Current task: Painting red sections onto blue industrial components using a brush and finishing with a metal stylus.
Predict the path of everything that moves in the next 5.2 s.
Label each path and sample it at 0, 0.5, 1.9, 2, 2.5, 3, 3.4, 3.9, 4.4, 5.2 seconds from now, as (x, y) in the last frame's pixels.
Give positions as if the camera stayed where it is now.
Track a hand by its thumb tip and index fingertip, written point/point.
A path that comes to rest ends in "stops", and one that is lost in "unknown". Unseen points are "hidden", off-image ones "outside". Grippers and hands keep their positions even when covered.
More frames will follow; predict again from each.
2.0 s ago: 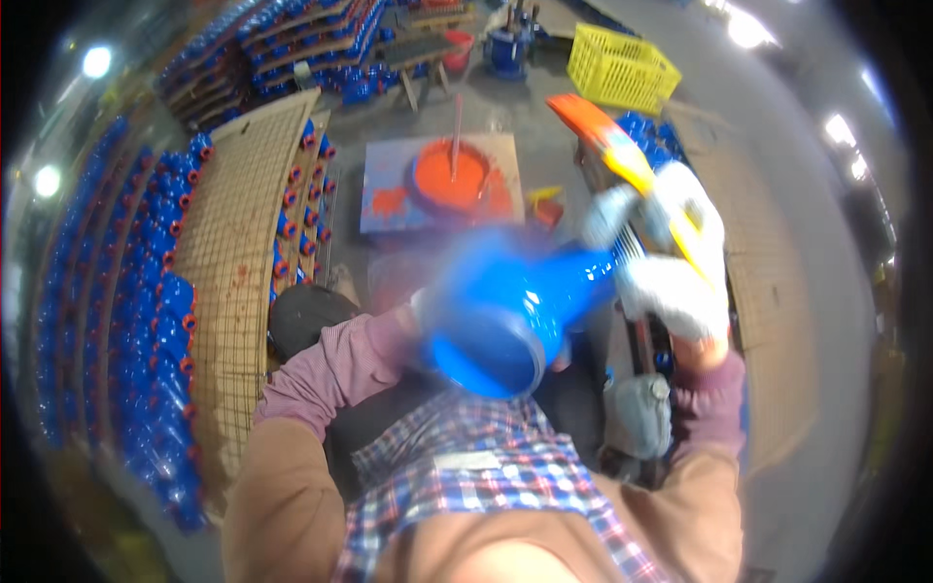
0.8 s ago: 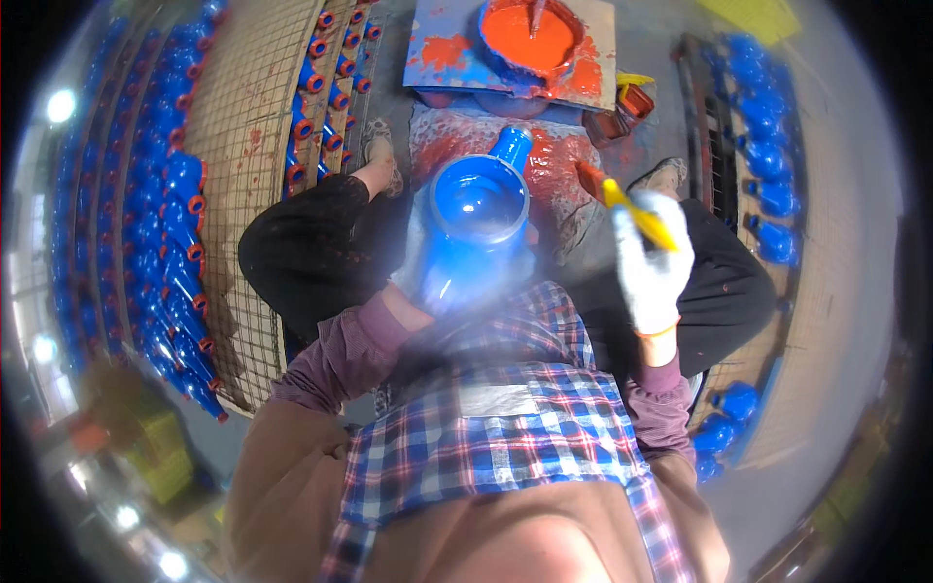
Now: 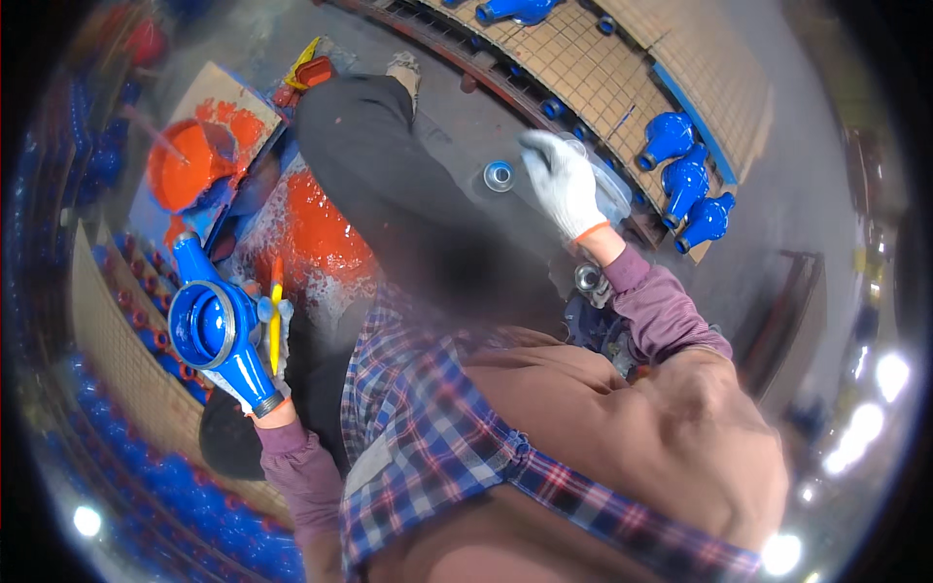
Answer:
blue valve housing: (216, 324) (218, 317) (229, 288) (227, 288) (224, 292) (221, 297) (223, 295) (209, 298) (208, 295) (218, 322)
yellow-handled paintbrush: (276, 313) (278, 339) (293, 306) (290, 308) (288, 308) (286, 309) (278, 308) (261, 293) (264, 289) (256, 219)
silver spray can: (499, 176) (502, 165) (268, 304) (267, 311) (255, 311) (267, 322) (263, 317) (497, 142) hidden hidden
left hand: (203, 328)/(231, 297) (177, 340)/(202, 291) (191, 316)/(210, 255) (190, 315)/(213, 252) (186, 320)/(209, 259) (188, 323)/(200, 271) (187, 323)/(205, 265) (182, 328)/(204, 266) (184, 331)/(205, 260) (179, 349)/(199, 284)
right hand: (523, 157)/(526, 134) (475, 179)/(505, 149) (253, 331)/(192, 274) (252, 340)/(187, 278) (238, 335)/(176, 290) (258, 360)/(182, 291) (243, 340)/(172, 255) (489, 155)/(492, 114) (513, 157)/(512, 148) (266, 223)/(246, 212)

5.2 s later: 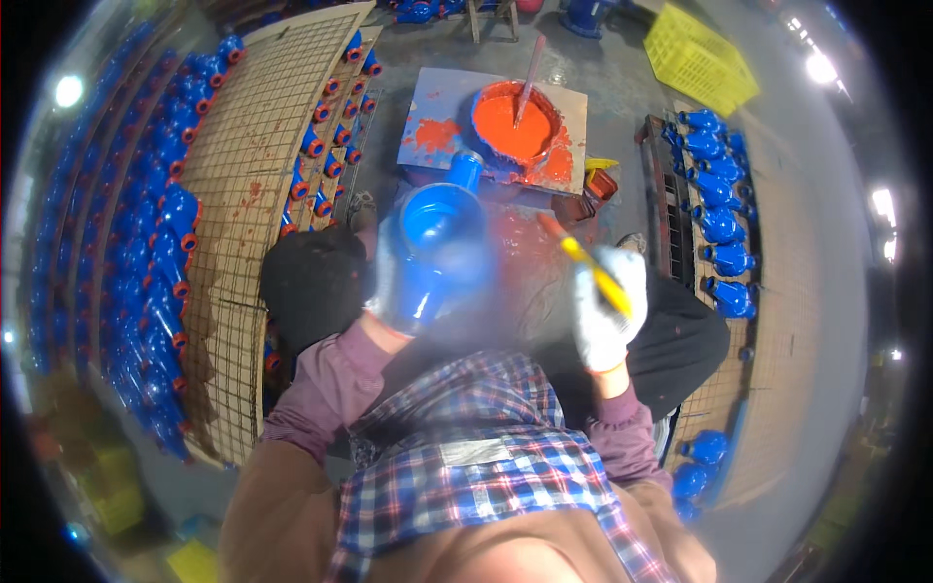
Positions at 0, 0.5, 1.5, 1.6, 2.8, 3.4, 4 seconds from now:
blue valve housing: (439, 240) (433, 227) (451, 256) (449, 259) (466, 293) (472, 265) (450, 255)
yellow-handled paintbrush: (583, 259) (572, 146) (569, 197) (574, 207) (584, 263) (634, 239) (558, 137)
left hand: (383, 203)/(464, 206) (418, 215)/(435, 202) (439, 271)/(481, 221) (437, 275)/(477, 220) (466, 275)/(527, 286) (424, 205)/(477, 223) (462, 271)/(460, 226)
right hand: (578, 265)/(591, 252) (552, 143)/(565, 140) (562, 193)/(563, 190) (565, 208)/(566, 201) (586, 275)/(594, 257) (643, 246)/(648, 229) (543, 137)/(562, 140)

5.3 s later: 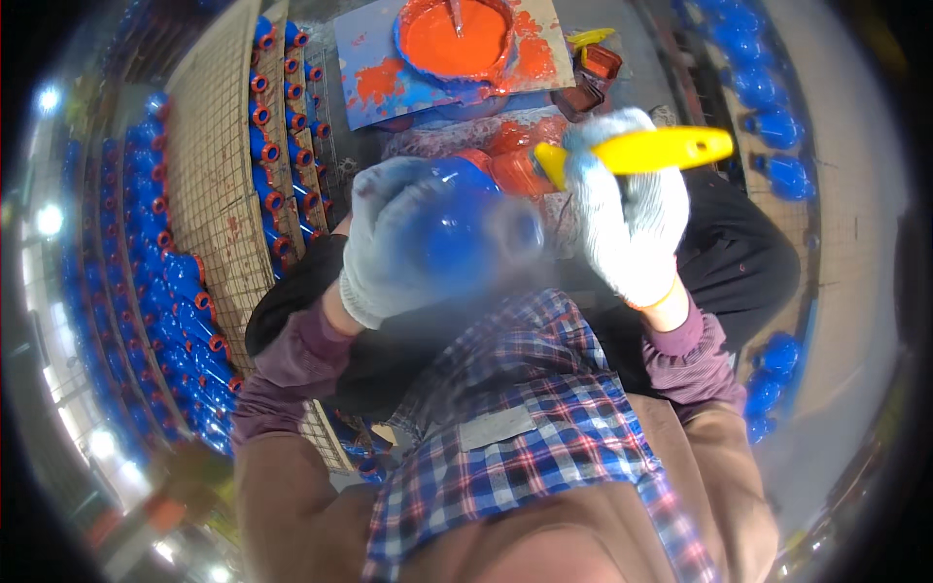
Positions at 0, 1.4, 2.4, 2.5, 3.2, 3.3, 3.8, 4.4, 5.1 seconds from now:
blue valve housing: (459, 226) (444, 212) (432, 231) (436, 234) (438, 223) (434, 215) (441, 222) (447, 224) (433, 211)
yellow-handled paintbrush: (590, 160) (508, 88) (571, 149) (577, 150) (613, 201) (623, 179) (576, 171) (588, 141) (552, 251)
left hand: (479, 250)/(448, 178) (440, 239)/(449, 171) (401, 205)/(475, 181) (389, 209)/(468, 182) (444, 257)/(433, 180) (436, 245)/(436, 181) (455, 252)/(444, 189) (434, 226)/(421, 189) (381, 181)/(436, 166)
right hand: (566, 164)/(574, 134) (492, 93)/(514, 88) (580, 162)/(581, 138) (587, 163)/(588, 138) (617, 202)/(625, 175) (623, 174)/(627, 153) (567, 178)/(569, 154) (593, 129)/(588, 119) (550, 259)/(543, 236)

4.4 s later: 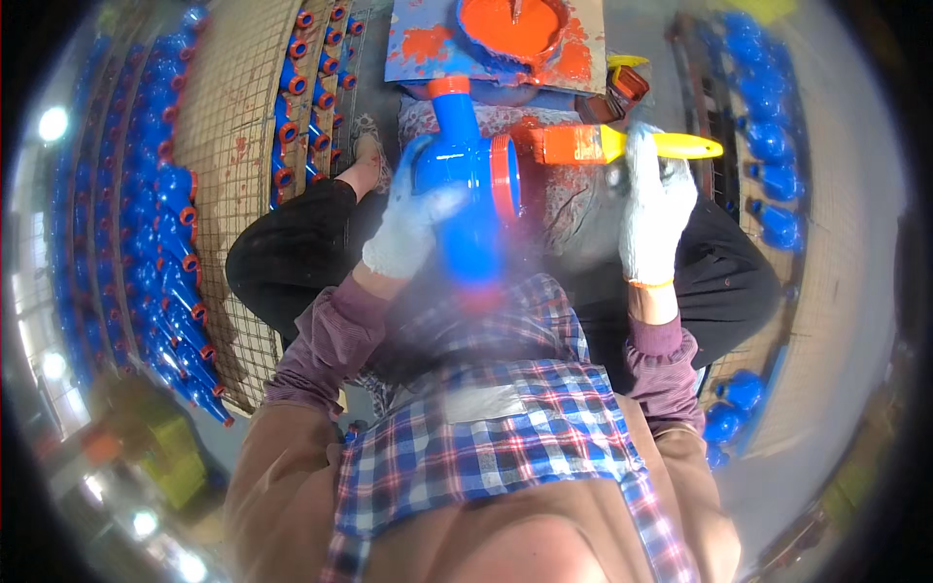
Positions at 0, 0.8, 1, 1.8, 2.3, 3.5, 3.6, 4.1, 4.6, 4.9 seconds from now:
blue valve housing: (466, 189) (459, 171) (441, 166) (462, 195) (458, 169) (432, 96) (433, 92) (433, 96) (415, 89) (352, 69)
yellow-handled paintbrush: (624, 144) (580, 227) (603, 236) (628, 160) (556, 198) (590, 225) (610, 184) (557, 230) (555, 201) (583, 131)
left hand: (455, 186)/(449, 149) (417, 127)/(472, 129) (409, 137)/(457, 141) (407, 141)/(488, 160) (416, 131)/(488, 137) (373, 81)/(426, 74) (364, 80)/(421, 66) (369, 74)/(409, 69) (347, 71)/(392, 64) (280, 65)/(325, 51)
right hand: (633, 134)/(627, 126) (573, 236)/(578, 208) (604, 257)/(594, 226) (623, 178)/(635, 147) (566, 214)/(562, 183) (578, 235)/(601, 217) (612, 194)/(634, 173) (542, 242)/(544, 219) (553, 226)/(547, 202) (582, 156)/(590, 126)

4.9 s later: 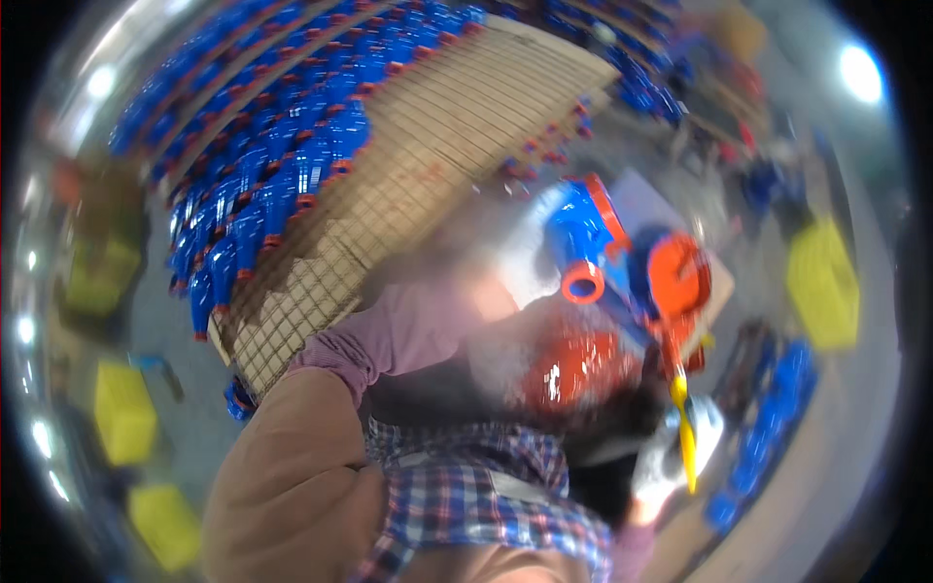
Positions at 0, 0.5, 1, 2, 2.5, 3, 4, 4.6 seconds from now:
blue valve housing: (586, 236) (418, 117) hidden hidden hidden hidden hidden hidden
blue valve housing: hidden hidden hidden outside outside (722, 527) (586, 335) (573, 407)
yellow-handled paintbrush: (681, 401) (680, 362) (645, 338) (623, 575) (675, 574) (780, 464) (697, 370) (678, 383)
left hand: (555, 182)/(578, 200) (437, 111)/(409, 96) (396, 111)/(383, 99) (479, 201)/(472, 170) (545, 234)/(549, 204) (691, 404)/(689, 449) (546, 280)/(564, 295) (525, 390)/(577, 363)
right hand: (670, 413)/(686, 401) (682, 367)/(692, 355) (627, 345)/(643, 319) (613, 572)/(612, 575) (654, 565)/(662, 566) (727, 503)/(764, 483) (721, 374)/(705, 361) (694, 369)/(684, 375)

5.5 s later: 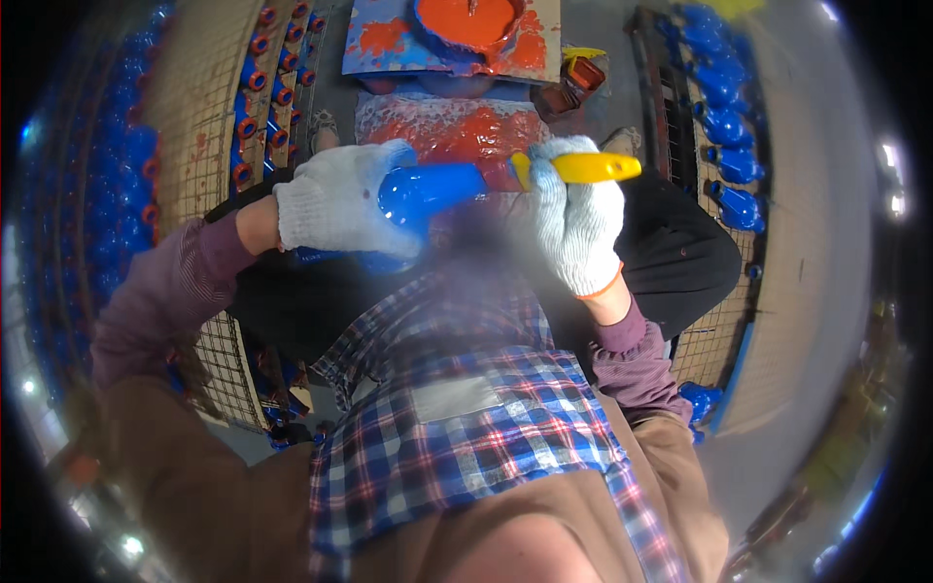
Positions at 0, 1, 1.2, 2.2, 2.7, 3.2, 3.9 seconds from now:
blue valve housing: (397, 204) (418, 200) (408, 181) (378, 178) (399, 232) (419, 133) (394, 165)
yellow-handled paintbrush: (551, 171) (580, 148) (630, 154) (564, 121) (590, 130) (620, 118) (558, 20)
left hand: (403, 242)/(402, 168) (381, 194)/(457, 151) (396, 253)/(406, 124) (365, 204)/(387, 127) (371, 208)/(401, 183) (380, 149)/(402, 101) (338, 119)/(386, 123)
right hand: (525, 162)/(533, 149) (592, 161)/(596, 138) (650, 165)/(648, 136) (570, 115)/(565, 104) (592, 132)/(591, 103) (638, 116)/(632, 97) (546, 13)/(554, 15)

